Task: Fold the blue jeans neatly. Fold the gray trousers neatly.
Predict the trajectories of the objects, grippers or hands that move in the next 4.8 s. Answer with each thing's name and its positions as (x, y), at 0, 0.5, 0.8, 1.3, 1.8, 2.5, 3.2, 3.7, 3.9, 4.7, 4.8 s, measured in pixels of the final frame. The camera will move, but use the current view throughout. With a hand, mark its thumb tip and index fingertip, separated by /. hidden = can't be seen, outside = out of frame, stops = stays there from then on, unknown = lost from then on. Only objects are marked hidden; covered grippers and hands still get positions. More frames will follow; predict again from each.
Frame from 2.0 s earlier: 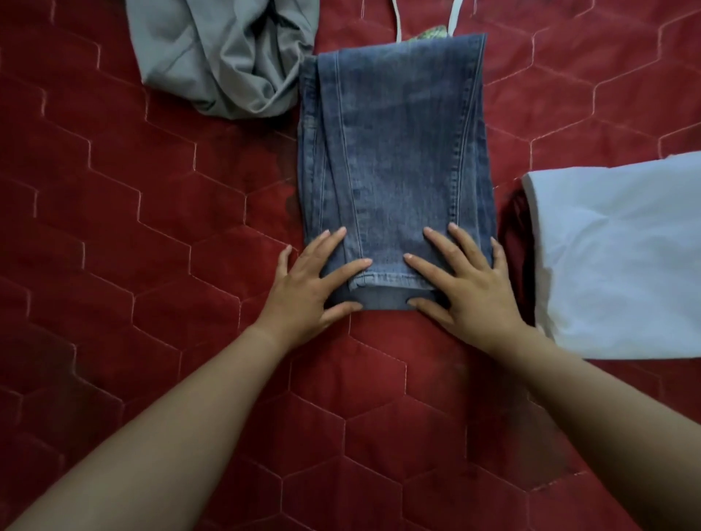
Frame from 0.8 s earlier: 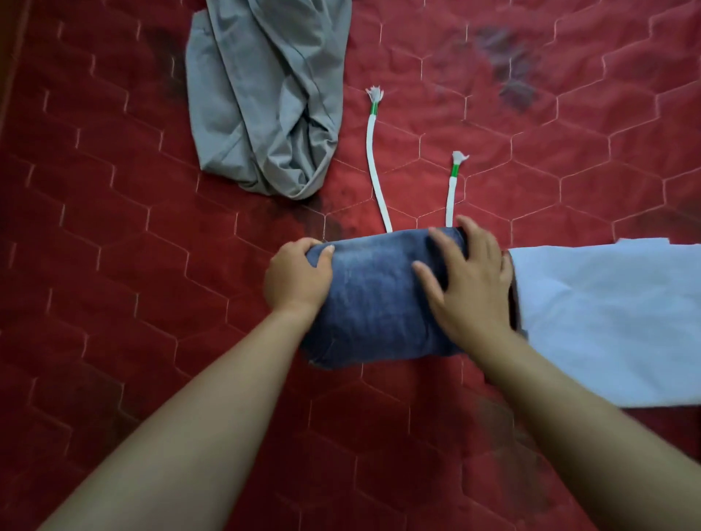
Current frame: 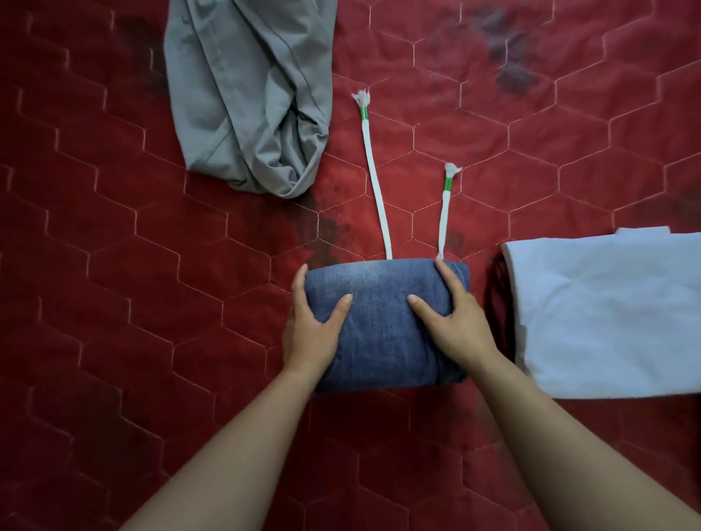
blue jeans: (383, 324) (379, 330) (511, 360) outside outside (667, 383) (666, 379) outside outside hidden hidden
gray trousers: (252, 93) (252, 93) (252, 93) (252, 93) (252, 93) (252, 93) (252, 93) (252, 93) (252, 93) (254, 60) (253, 64)
left hand: (350, 295)/(305, 262) outside unknown
right hand: (410, 295)/(438, 253) (574, 516)/outside unknown

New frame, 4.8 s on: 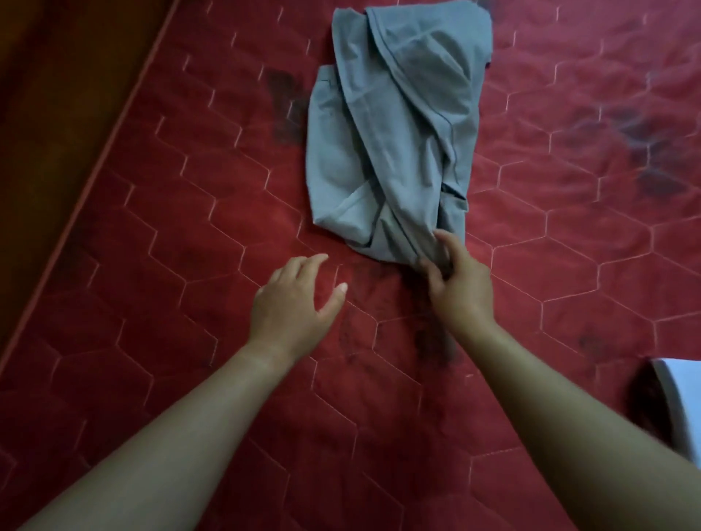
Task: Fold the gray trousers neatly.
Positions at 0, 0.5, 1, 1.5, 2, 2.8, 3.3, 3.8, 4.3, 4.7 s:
gray trousers: (398, 129) (407, 204) (410, 247) (416, 270) (420, 311) (446, 300) (441, 244) (422, 258) (493, 329) (461, 294)
left hand: (343, 284)/(323, 254) (385, 314)/(371, 289) (353, 332)/(348, 316) (394, 301)/(378, 267) (401, 308)/(371, 274) (355, 249)/(366, 230) (362, 297)/(355, 259) (346, 340)/(344, 341) (336, 176)/(335, 140) (485, 458)/(490, 421)
right hand: (422, 260)/(431, 231) (425, 284)/(453, 243) (461, 310)/(480, 278) (496, 292)/(487, 276) (442, 294)/(454, 277) (629, 251)/(630, 247) (500, 315)/(512, 265) (476, 336)/(482, 345) (555, 234)/(561, 208) (584, 409)/(585, 366)

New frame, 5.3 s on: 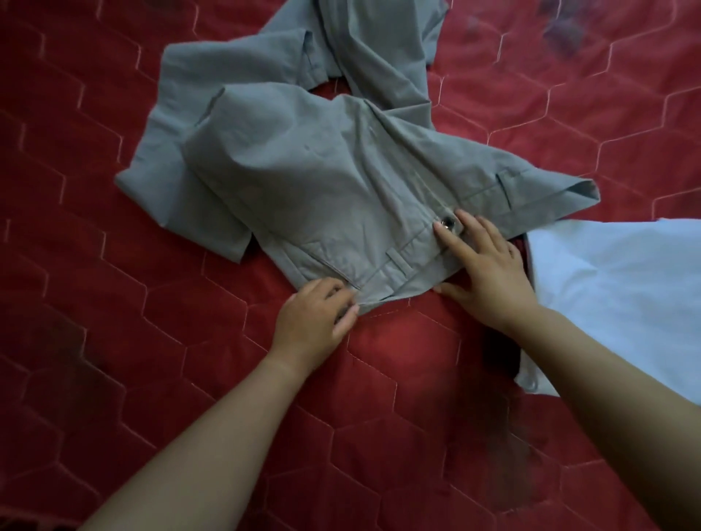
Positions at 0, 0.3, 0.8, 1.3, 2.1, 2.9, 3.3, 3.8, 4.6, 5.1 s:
gray trousers: (329, 170) (329, 139) hidden hidden hidden hidden hidden hidden hidden hidden
left hand: (357, 308)/(352, 298) (260, 240)/(258, 244) unknown
right hand: (436, 289)/(438, 223) (454, 255)/(463, 203) unknown

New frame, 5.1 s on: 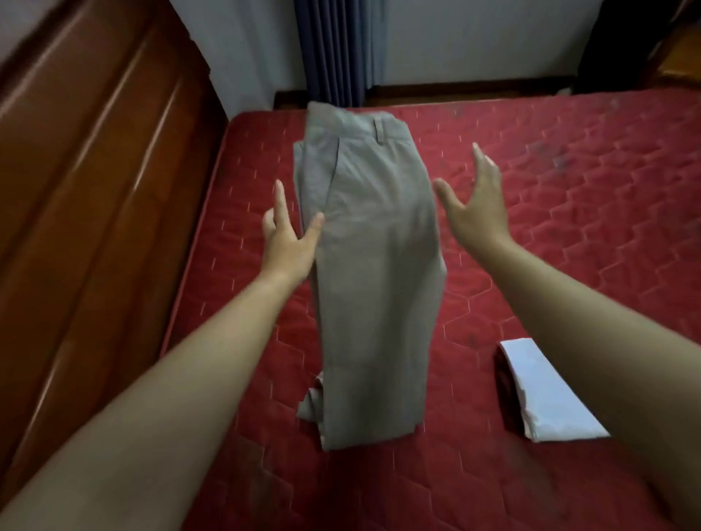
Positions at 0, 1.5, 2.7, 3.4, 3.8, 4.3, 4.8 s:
gray trousers: (372, 279) (364, 324) (365, 317) (365, 315) (367, 316) (366, 312) (363, 309)
left hand: (322, 215)/(279, 180) (337, 392)/(328, 373) (339, 345)/(326, 326) (331, 357)/(320, 352) (360, 373)/(337, 361) (347, 326)/(343, 325) (338, 324)/(316, 310)
right hand: (435, 181)/(473, 144) (393, 407)/(408, 380) (401, 341)/(417, 323) (400, 346)/(403, 349) (412, 367)/(418, 356) (398, 315)/(404, 313) (390, 311)/(399, 304)

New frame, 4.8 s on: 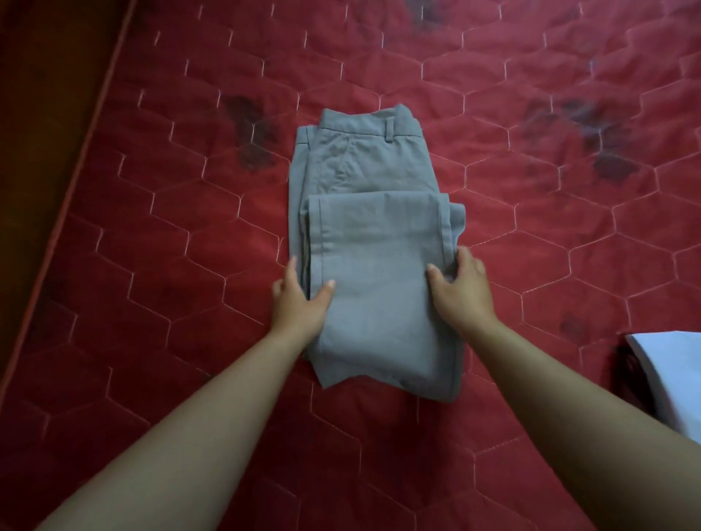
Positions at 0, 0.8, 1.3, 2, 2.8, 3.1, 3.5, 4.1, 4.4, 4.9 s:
gray trousers: (378, 257) (384, 402) (388, 403) (382, 354) (376, 351) (379, 358) (380, 354) (376, 352) (377, 357) (378, 401)
left hand: (330, 283)/(291, 255) (341, 446)/(305, 418) (342, 389)/(314, 366) (338, 304)/(297, 268) (361, 394)/(327, 339) (378, 315)/(373, 273) (375, 314)/(371, 272) (340, 453)/(352, 415) (329, 453)/(319, 414) (348, 517)/(330, 462)
right hand: (431, 265)/(446, 252) (455, 438)/(478, 406) (452, 378)/(469, 376) (424, 287)/(451, 261) (428, 394)/(463, 357) (386, 308)/(386, 272) (393, 307)/(402, 268) (396, 444)/(399, 400) (420, 450)/(439, 408) (440, 517)/(448, 470)

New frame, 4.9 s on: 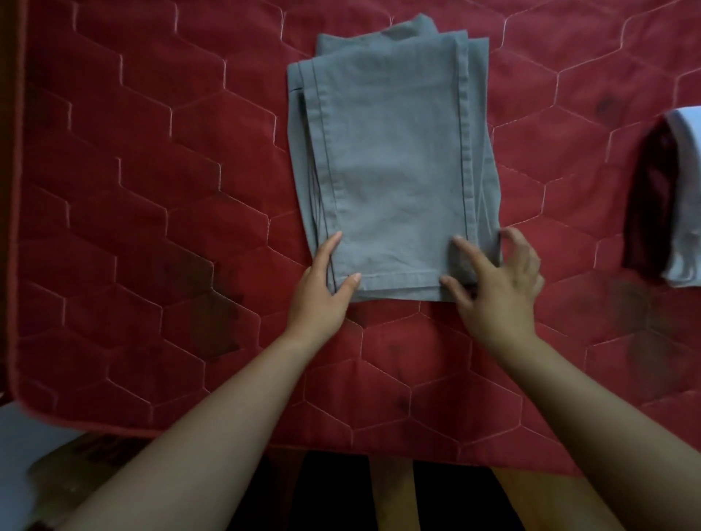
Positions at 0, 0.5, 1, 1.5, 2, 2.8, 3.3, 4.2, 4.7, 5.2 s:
gray trousers: (392, 170) (393, 120) (392, 70) (393, 83) (391, 90) hidden hidden hidden hidden hidden
left hand: (360, 274)/(343, 231) (336, 173)/(336, 156) (353, 29)/(299, 14) (367, 58)/(352, 22) (355, 79)/(314, 50) unknown
right hand: (444, 276)/(456, 237) (452, 234)/(453, 209) outside (440, 2)/outside (421, 75)/(462, 13) unknown

